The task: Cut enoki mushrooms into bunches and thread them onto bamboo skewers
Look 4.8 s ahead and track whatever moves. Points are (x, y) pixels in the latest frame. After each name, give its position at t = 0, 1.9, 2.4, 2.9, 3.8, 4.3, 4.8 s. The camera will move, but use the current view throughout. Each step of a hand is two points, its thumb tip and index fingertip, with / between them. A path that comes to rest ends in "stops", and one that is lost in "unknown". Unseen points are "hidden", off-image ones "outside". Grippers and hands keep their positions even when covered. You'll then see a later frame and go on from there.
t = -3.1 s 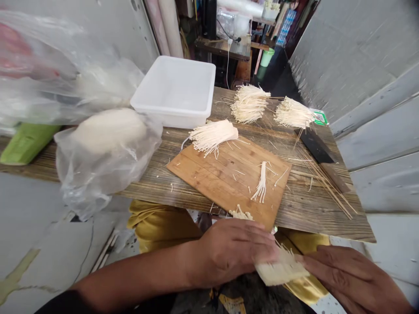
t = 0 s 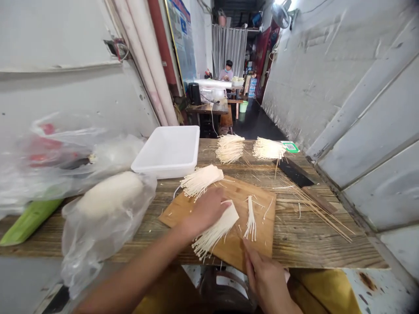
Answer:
enoki mushroom bunch: hidden (271, 137) (270, 142) (270, 146) stops
enoki mushroom bunch: hidden hidden hidden hidden (205, 175) (191, 174) (202, 229)
bamboo skewer: (240, 230) (288, 129) hidden hidden hidden hidden hidden
right hand: (251, 255)/(243, 240) (286, 141)/(288, 136) unknown

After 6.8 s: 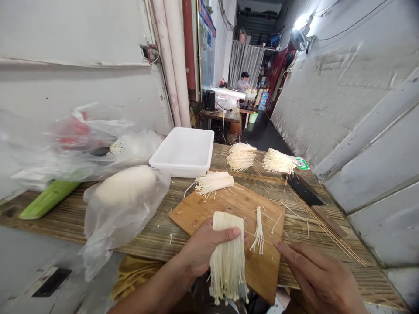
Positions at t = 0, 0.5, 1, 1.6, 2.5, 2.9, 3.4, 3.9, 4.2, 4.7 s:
enoki mushroom bunch: (228, 254) (229, 255) (230, 253) (235, 252) (239, 250) (244, 257) (246, 257) (250, 260) (255, 248) (257, 256)
bamboo skewer: (265, 241) (266, 241) (267, 242) (268, 242) (268, 236) (271, 241) (273, 243) (272, 241) (277, 243) (279, 249)
left hand: (242, 231)/(239, 229) (244, 232)/(242, 230) (248, 235)/(246, 233) (253, 237)/(250, 231) (252, 232)/(252, 228) (261, 241)/(258, 230) (259, 240)/(258, 237) (263, 243)/(263, 240) (258, 245)/(259, 236) (258, 247)/(259, 260)
right hand: (293, 260)/(273, 243) (293, 260)/(274, 245) (296, 262)/(275, 246) (295, 258)/(275, 246) (288, 248)/(273, 238) (290, 254)/(273, 243) (293, 256)/(276, 245) (286, 252)/(271, 244) (290, 253)/(276, 250) (291, 261)/(274, 249)

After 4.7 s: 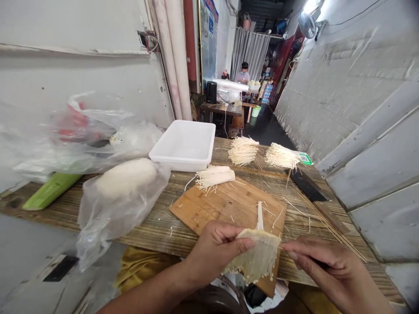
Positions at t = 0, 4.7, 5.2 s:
enoki mushroom bunch: (258, 252) outside (239, 311)
left hand: (259, 243)/(259, 257) outside outside/(244, 298)

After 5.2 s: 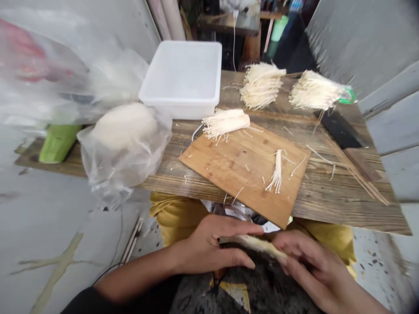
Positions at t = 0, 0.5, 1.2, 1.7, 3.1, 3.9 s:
enoki mushroom bunch: (259, 245) (233, 167) (230, 165) (230, 164) (234, 160) (338, 107)
bamboo skewer: hidden (261, 185) (254, 186) (253, 183) (257, 182) (379, 116)
left hand: (257, 265)/(265, 237) (250, 154)/(242, 156) (259, 187)/(255, 159) (258, 186)/(254, 160) (252, 178)/(253, 158) (222, 172)/(218, 151)
right hand: (282, 257)/(270, 248) (270, 214)/(264, 195) (266, 216)/(257, 198) (263, 211)/(254, 194) (261, 202)/(253, 190) (407, 145)/(376, 146)

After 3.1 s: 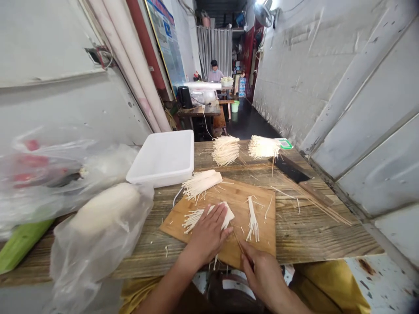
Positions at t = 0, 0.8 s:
enoki mushroom bunch: (211, 218) (260, 170)
bamboo skewer: (236, 235) (280, 173)
left hand: (229, 233)/(227, 212) (200, 234)/(193, 215)
right hand: (244, 259)/(235, 246) (298, 188)/(290, 189)

